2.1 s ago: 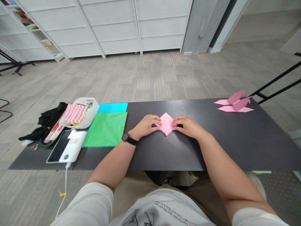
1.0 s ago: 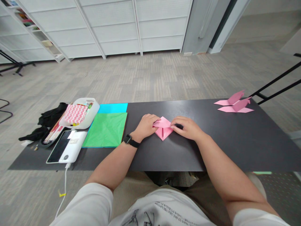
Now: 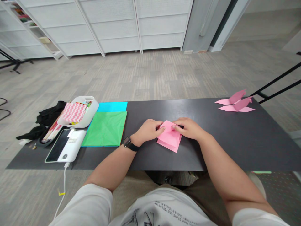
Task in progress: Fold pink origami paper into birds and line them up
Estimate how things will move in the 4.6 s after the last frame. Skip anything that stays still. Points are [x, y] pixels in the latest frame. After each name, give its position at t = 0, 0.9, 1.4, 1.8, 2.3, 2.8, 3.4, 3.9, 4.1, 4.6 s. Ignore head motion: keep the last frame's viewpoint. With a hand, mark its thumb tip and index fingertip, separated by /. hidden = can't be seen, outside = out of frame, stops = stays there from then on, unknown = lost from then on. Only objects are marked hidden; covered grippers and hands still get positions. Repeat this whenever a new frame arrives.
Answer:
pink origami paper: [170, 136] [165, 128] [165, 126] [166, 125] [166, 123] stops
left hand: [165, 128]/[161, 131] [157, 122]/[164, 118] [154, 124]/[162, 120] [156, 126]/[163, 122] [164, 130]/[161, 126] [165, 129]/[160, 127] [165, 128]/[160, 125] [164, 129]/[160, 124] stops
right hand: [172, 127]/[169, 127] [169, 135]/[168, 135] [173, 128]/[171, 129] [174, 126]/[170, 126] [177, 122]/[173, 122] [175, 122]/[175, 122] [172, 121]/[173, 121] [173, 121]/[173, 121] [171, 123]/[171, 117] [168, 124]/[172, 111]

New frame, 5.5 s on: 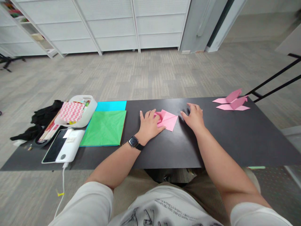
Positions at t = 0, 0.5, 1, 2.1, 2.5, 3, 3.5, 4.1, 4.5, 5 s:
left hand: [165, 127]/[160, 118] [165, 127]/[160, 119] [164, 127]/[160, 118] [157, 123]/[155, 117] [158, 124]/[157, 122] [155, 124]/[156, 123] [159, 123]/[156, 116] [161, 122]/[156, 113] [157, 122]/[153, 115] [151, 121]/[149, 116]
right hand: [181, 112]/[187, 104] [166, 124]/[171, 110] [177, 116]/[184, 105] [168, 123]/[167, 124] [172, 121]/[171, 122] [172, 121]/[172, 121] [171, 122]/[171, 120] [168, 122]/[170, 121] stops

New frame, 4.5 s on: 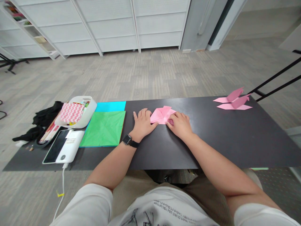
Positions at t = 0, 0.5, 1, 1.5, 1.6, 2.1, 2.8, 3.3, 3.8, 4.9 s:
pink origami paper: [163, 116] [162, 116] [162, 116] [161, 122] [161, 122] [162, 121] [163, 124] stops
left hand: [157, 122]/[152, 115] [150, 122]/[148, 116] [148, 112]/[148, 108] [151, 117]/[152, 117] [152, 118]/[153, 118] [153, 121]/[155, 122] [157, 124]/[159, 124] [159, 126]/[160, 125] [157, 125]/[160, 122] [158, 121]/[159, 112]
right hand: [167, 122]/[169, 121] [168, 122]/[169, 121] [168, 122]/[168, 121] [169, 121]/[164, 121] [170, 121]/[164, 121] [170, 121]/[164, 122] [169, 122]/[164, 123] [163, 128]/[160, 126] [163, 129]/[160, 128] [163, 129]/[160, 129]

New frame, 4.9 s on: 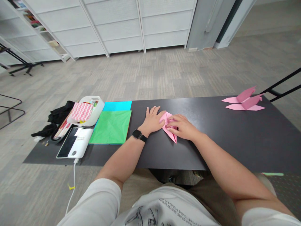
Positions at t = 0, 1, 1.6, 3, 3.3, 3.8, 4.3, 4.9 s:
pink origami paper: [168, 126] [171, 122] [170, 122] [171, 122] stops
left hand: [164, 121]/[165, 112] [167, 123]/[166, 121] [166, 121]/[165, 120] [171, 138]/[171, 129] [172, 133]/[171, 127] [173, 142]/[173, 131] [171, 130]/[170, 124] [164, 123]/[166, 124]
right hand: [168, 129]/[166, 129] [171, 124]/[168, 121] [171, 124]/[168, 121] [173, 124]/[169, 121] [173, 123]/[169, 121] [172, 123]/[169, 121] [176, 122]/[169, 117] [184, 121]/[173, 117]

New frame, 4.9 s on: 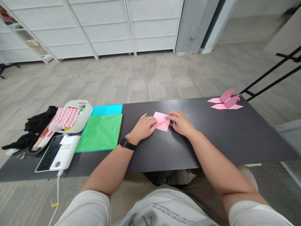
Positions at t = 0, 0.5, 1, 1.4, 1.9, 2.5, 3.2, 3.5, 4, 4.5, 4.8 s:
pink origami paper: [162, 121] [163, 122] [162, 119] [163, 120] [162, 123] [161, 123] [158, 118] [156, 119] [158, 119] stops
left hand: [156, 125]/[157, 126] [159, 130]/[158, 124] [153, 120]/[154, 120] [153, 118]/[154, 114] [156, 124]/[156, 116] [157, 127]/[157, 120] [160, 129]/[162, 122] [155, 124]/[157, 121] [154, 125]/[159, 122] [153, 126]/[160, 125] [153, 126]/[160, 125]
right hand: [175, 122]/[164, 118] [171, 120]/[166, 119] [169, 120]/[166, 119] [170, 117]/[170, 118] [171, 121]/[168, 115] [165, 127]/[162, 122] [167, 122]/[162, 119] [166, 128]/[156, 126] [171, 123]/[162, 119] stops

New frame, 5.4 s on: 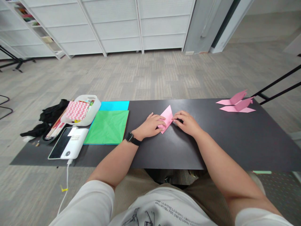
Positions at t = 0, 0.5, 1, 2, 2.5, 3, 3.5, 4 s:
left hand: [162, 128]/[166, 129] [164, 132]/[166, 130] [163, 131]/[164, 131] [166, 132]/[168, 127] [166, 131]/[170, 126] [167, 130]/[170, 122] stops
right hand: [174, 120]/[171, 120] [174, 120]/[172, 120] [173, 119]/[172, 120] [171, 120]/[171, 120] [171, 118]/[171, 117] [171, 119]/[171, 118] [169, 123]/[170, 119] [168, 130]/[170, 119]

